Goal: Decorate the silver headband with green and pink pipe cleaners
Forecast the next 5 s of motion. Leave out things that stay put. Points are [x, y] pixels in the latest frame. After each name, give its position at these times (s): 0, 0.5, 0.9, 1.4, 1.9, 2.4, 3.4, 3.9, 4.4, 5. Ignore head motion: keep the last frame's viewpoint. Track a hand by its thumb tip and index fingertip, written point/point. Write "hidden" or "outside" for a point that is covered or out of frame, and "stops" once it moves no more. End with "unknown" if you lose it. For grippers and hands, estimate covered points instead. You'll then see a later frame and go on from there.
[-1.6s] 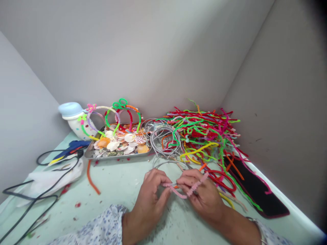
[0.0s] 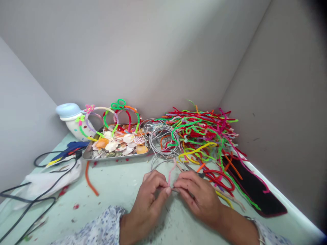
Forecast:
light pink pipe cleaner: [171, 173] [172, 173] [173, 173] [172, 173] [172, 174] [173, 176] [175, 177] [173, 177] [175, 177] [175, 181]
left hand: [169, 188]/[168, 193] [169, 188]/[169, 189] [166, 189]/[172, 192] [169, 188]/[173, 186] [169, 188]/[174, 184] [170, 188]/[174, 183] [170, 188]/[172, 187] [164, 180]/[164, 183] [168, 182]/[170, 186] [167, 183]/[171, 189]

